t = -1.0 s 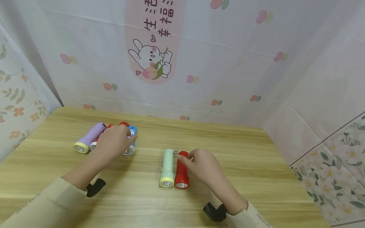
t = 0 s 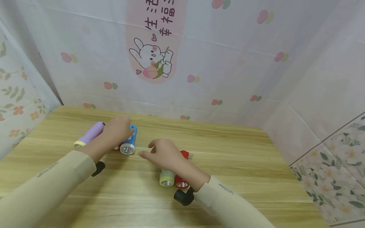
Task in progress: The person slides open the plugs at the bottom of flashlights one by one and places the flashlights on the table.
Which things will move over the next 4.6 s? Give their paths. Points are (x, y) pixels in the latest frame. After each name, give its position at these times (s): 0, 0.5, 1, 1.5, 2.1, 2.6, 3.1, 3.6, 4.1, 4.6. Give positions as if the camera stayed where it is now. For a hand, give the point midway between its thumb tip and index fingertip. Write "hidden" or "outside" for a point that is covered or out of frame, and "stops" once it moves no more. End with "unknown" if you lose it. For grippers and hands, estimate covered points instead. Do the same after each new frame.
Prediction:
blue flashlight with white rim: (130, 140) (131, 140) (131, 141) (134, 139) (133, 139) (134, 139) (137, 138) (140, 136) (150, 135) (157, 136)
left hand: (132, 131) (133, 129) (134, 130) (135, 131) (137, 133) (137, 134) (138, 133) (141, 129) (152, 127) (160, 124)
right hand: (145, 152) (141, 152) (136, 153) (133, 150) (130, 146) (133, 147) (138, 148) (140, 147) (149, 144) (156, 143)

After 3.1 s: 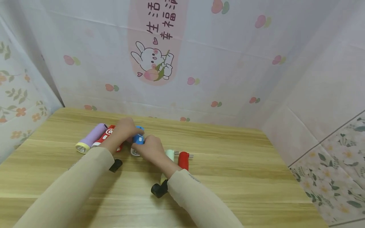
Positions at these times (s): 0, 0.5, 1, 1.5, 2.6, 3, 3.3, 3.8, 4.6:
blue flashlight with white rim: (139, 139) (142, 137) (151, 136) (158, 137) (180, 142) (179, 144) (180, 146) stops
left hand: (139, 134) (141, 131) (153, 129) (161, 125) (184, 132) (182, 133) (183, 134) (181, 128) (181, 132)
right hand: (139, 149) (142, 148) (150, 145) (157, 143) (176, 144) (176, 146) (176, 149) (177, 149) (179, 149)

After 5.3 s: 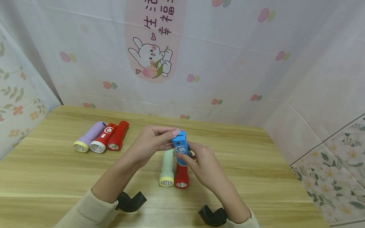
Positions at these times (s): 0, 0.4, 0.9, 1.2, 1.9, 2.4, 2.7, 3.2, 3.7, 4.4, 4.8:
left hand: (181, 133) (182, 134) (182, 135) (182, 135) (182, 138) stops
right hand: (178, 150) (178, 151) (179, 152) (179, 152) (178, 155) (179, 157) stops

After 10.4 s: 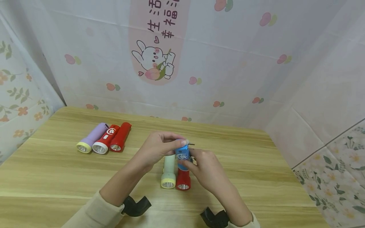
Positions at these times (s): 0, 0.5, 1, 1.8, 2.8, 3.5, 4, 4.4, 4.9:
blue flashlight with white rim: (183, 155) (188, 152) (188, 155) (200, 167) (201, 175) (202, 175) (203, 175) (202, 175) (200, 175)
left hand: (187, 142) (190, 143) (189, 139) (205, 150) (205, 162) (206, 163) (201, 157) (167, 147) (133, 134)
right hand: (181, 162) (182, 158) (183, 159) (199, 164) (208, 176) (206, 178) (206, 175) (206, 174) (199, 153)

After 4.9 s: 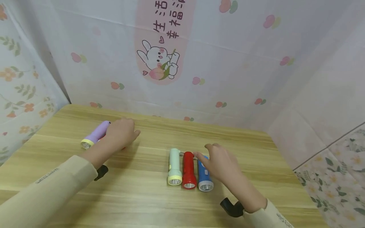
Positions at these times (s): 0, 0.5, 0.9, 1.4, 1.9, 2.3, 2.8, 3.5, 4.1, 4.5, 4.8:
plain red flashlight: (125, 138) (126, 141) (126, 139) (128, 137) (130, 137) (132, 136) (138, 131) (157, 129) (180, 131) (187, 136) (188, 139)
left hand: (136, 133) (132, 131) (132, 129) (133, 130) (135, 131) (136, 132) (140, 127) (161, 117) (188, 118) (196, 124) (196, 126)
right hand: (201, 152) (166, 147) (140, 147) (127, 152) (127, 148) (130, 151) (137, 144) (153, 142) (175, 139) (183, 144) (184, 146)

